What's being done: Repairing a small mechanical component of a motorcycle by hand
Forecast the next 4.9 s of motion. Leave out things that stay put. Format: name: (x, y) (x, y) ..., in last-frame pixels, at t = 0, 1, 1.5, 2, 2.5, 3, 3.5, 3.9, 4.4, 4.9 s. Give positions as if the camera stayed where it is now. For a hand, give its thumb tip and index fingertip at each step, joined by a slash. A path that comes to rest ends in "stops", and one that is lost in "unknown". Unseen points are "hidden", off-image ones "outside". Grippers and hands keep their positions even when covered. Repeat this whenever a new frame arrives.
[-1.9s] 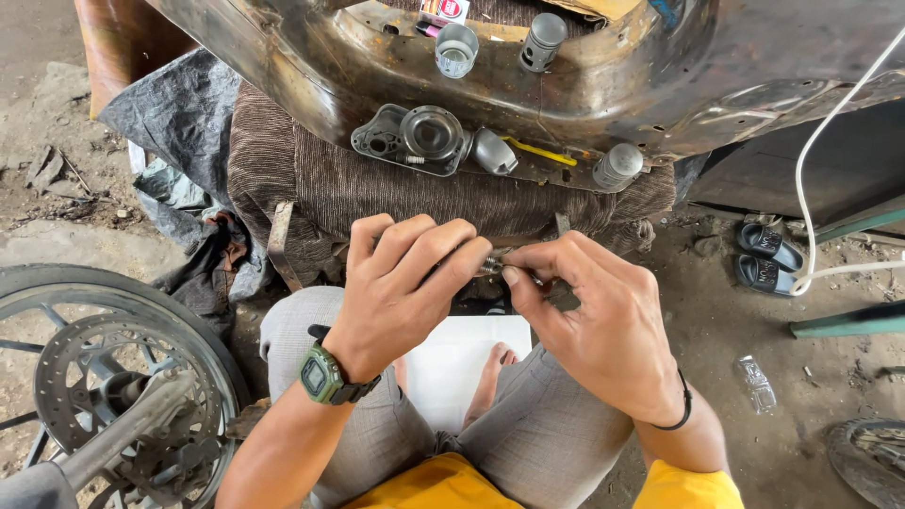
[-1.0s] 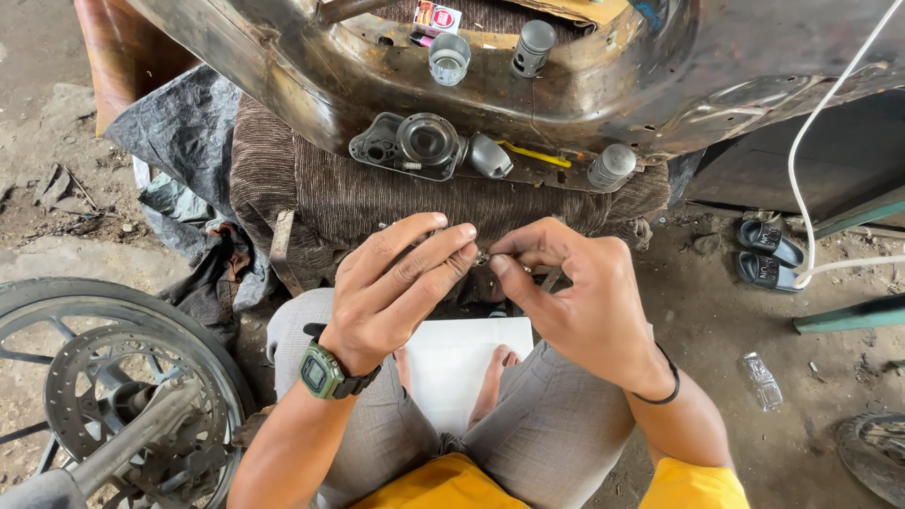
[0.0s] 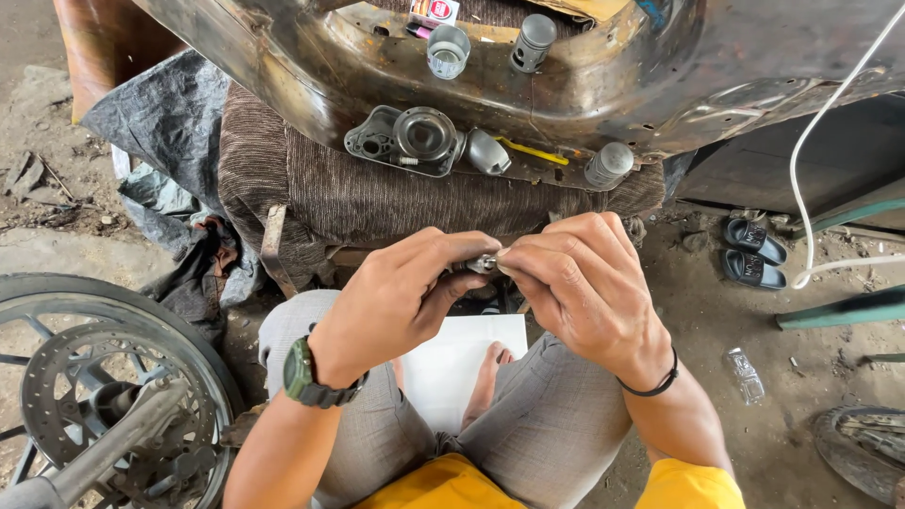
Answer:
metal spark plug: (474, 263) (481, 259) (487, 268) (475, 246) (448, 253) (456, 262) (456, 260) (480, 267) (461, 287) (478, 264)
left hand: (478, 277)/(492, 247) (472, 267)/(478, 262) (482, 276)/(476, 291) (479, 251)/(479, 242) (465, 255)/(455, 237) (470, 263)/(465, 246) (469, 259)/(463, 247) (473, 263)/(475, 262) (471, 257)/(469, 262) (485, 275)/(469, 271)
right hand: (512, 268)/(506, 254) (505, 259)/(507, 258) (507, 269)/(499, 276) (499, 251)/(496, 239) (518, 255)/(520, 243) (509, 254)/(514, 250) (502, 252)/(499, 246) (518, 245)/(501, 256) (537, 248)/(500, 264) (509, 261)/(506, 257)

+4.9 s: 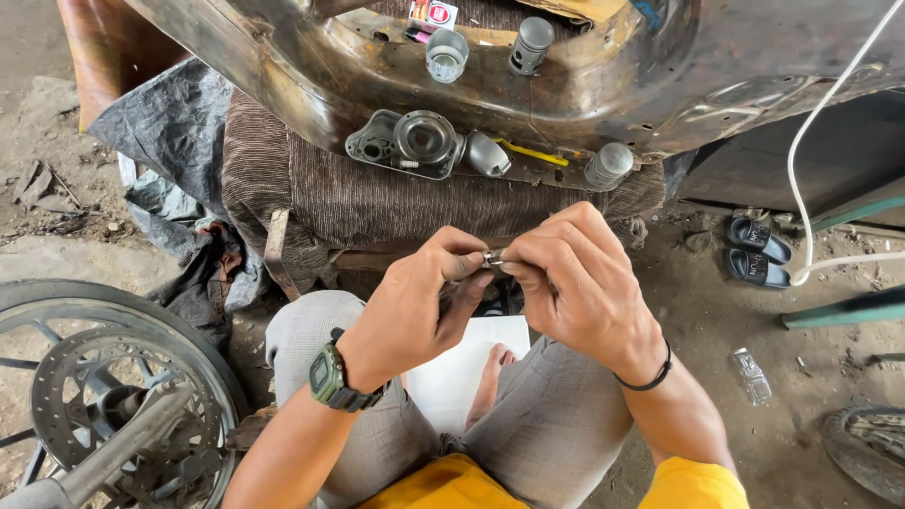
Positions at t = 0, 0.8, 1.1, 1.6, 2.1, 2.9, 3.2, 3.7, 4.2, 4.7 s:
metal spark plug: (478, 263) (467, 269) (481, 281) (484, 286) (471, 271) (478, 269) (463, 287) (482, 276) (463, 279) (461, 281)
left hand: (485, 274)/(469, 270) (481, 265)/(473, 263) (478, 269)/(475, 267) (477, 279)/(473, 278) (483, 274)/(466, 292) (480, 269)/(474, 265) (472, 258)/(468, 259) (469, 267)/(471, 269) (478, 276)/(465, 281) (481, 277)/(464, 278)

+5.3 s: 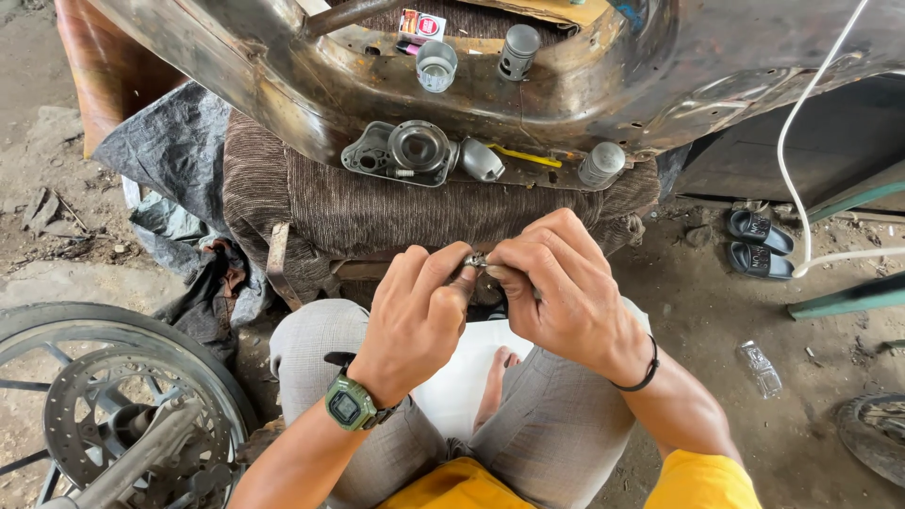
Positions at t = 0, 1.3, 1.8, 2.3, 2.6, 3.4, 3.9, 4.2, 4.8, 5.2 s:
metal spark plug: (470, 264) (452, 285) (462, 260) (449, 266) (455, 292) (464, 270) (464, 258) (430, 250) (455, 268) (460, 271)
thin metal pick tool: hidden hidden (489, 259) (490, 256) hidden hidden (504, 263) (501, 245) (505, 249) (540, 237)
left hand: (467, 269)/(458, 292) (485, 285)/(456, 281) (460, 263)/(453, 287) (466, 266)/(450, 262) (457, 271)/(459, 271) (474, 271)/(457, 273) (463, 260)/(460, 268) (457, 246)/(431, 212) (488, 255)/(488, 251) (494, 261)/(495, 259)
right hand: (496, 261)/(491, 261) (511, 246)/(490, 263) (488, 249)/(482, 256) (484, 252)/(485, 248) (487, 265)/(475, 266) (505, 240)/(486, 258) (487, 253)/(487, 262) (502, 236)/(496, 246) (506, 246)/(494, 262) (550, 231)/(541, 241)

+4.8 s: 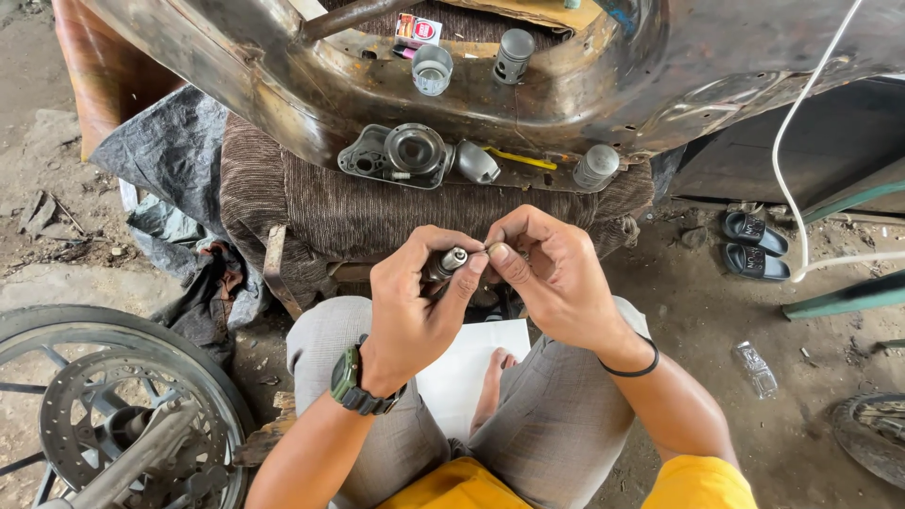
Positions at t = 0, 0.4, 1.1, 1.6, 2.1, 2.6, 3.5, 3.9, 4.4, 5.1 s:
metal spark plug: (445, 266) (451, 269) (492, 308) (491, 314) (496, 308) (491, 281) (484, 277) (489, 275) stops
thin metal pick tool: (495, 247) (529, 235) (571, 316) (546, 328) (538, 319) (545, 276) (538, 275) (545, 270) (539, 270) (533, 263)
left hand: (478, 253)/(478, 249) (484, 259)/(485, 257) (515, 319)/(506, 299) (510, 330)/(510, 306) (516, 316)/(514, 298) (513, 287)/(502, 274) (501, 278)/(489, 267) (508, 281)/(492, 273) (508, 276)/(493, 266) (502, 273)/(488, 261)
right hand: (496, 245)/(484, 260) (539, 229)/(530, 239) (567, 322)/(576, 311) (547, 327)/(544, 319) (539, 307)/(535, 309) (540, 271)/(534, 273) (528, 269)/(527, 267) (528, 261)/(529, 267) (524, 261)/(527, 270) (520, 254)/(522, 262)

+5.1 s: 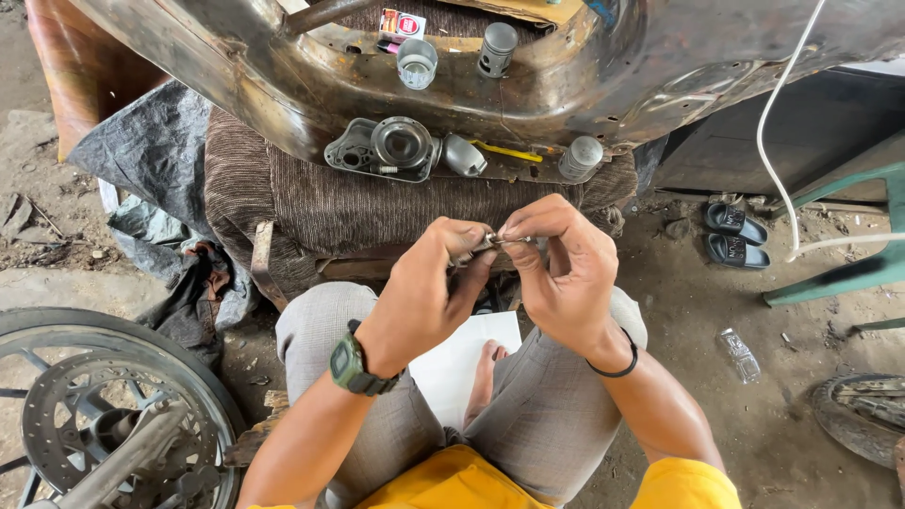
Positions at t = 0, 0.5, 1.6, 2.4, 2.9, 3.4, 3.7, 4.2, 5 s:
metal spark plug: (472, 250) (477, 279) (470, 253) (457, 251) (457, 246) (458, 247) (463, 245) (459, 254) (473, 252)
thin metal pick tool: (519, 240) (526, 261) (523, 243) (504, 240) (507, 235) (501, 234) (492, 241) (495, 251) (496, 250)
left hand: (490, 253)/(475, 242) (480, 262)/(491, 270) (481, 251)/(474, 245) (476, 248)/(470, 250) (465, 240)/(460, 240) (464, 240)/(462, 235) (464, 238)/(464, 236) (471, 252)/(466, 241) (474, 254)/(487, 270)

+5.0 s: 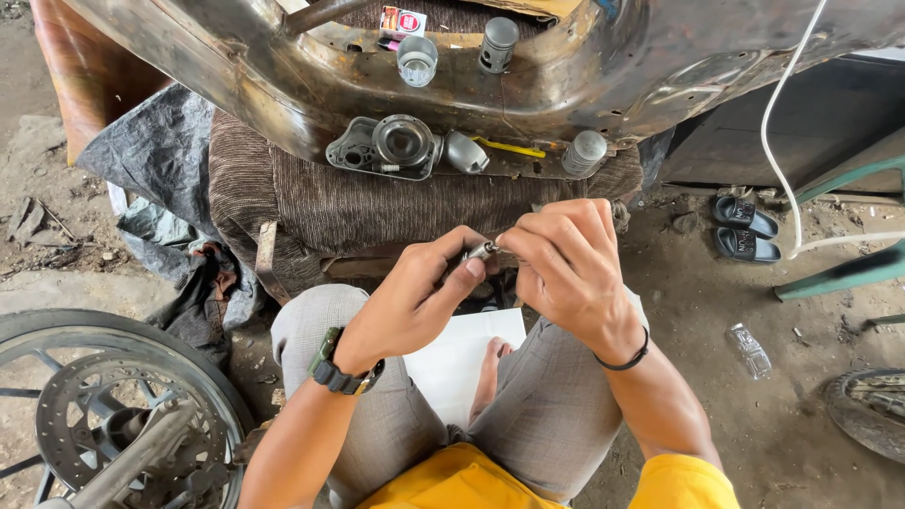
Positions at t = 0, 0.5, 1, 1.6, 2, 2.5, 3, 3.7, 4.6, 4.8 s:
left hand: (479, 255)/(491, 271) (478, 256)/(500, 271) (478, 260)/(501, 291) (488, 265)/(512, 254) (477, 258)/(499, 253) (481, 261)/(504, 244) (480, 261)/(492, 240) (480, 261)/(487, 246) (476, 257)/(474, 266) (470, 252)/(476, 262)
right hand: (507, 227)/(505, 240) (517, 227)/(508, 246) (527, 228)/(508, 255) (525, 232)/(513, 254) (527, 236)/(520, 251) (519, 246)/(517, 252) (517, 248)/(521, 246) (507, 245)/(510, 249) (503, 248)/(502, 248) (499, 248)/(501, 245)

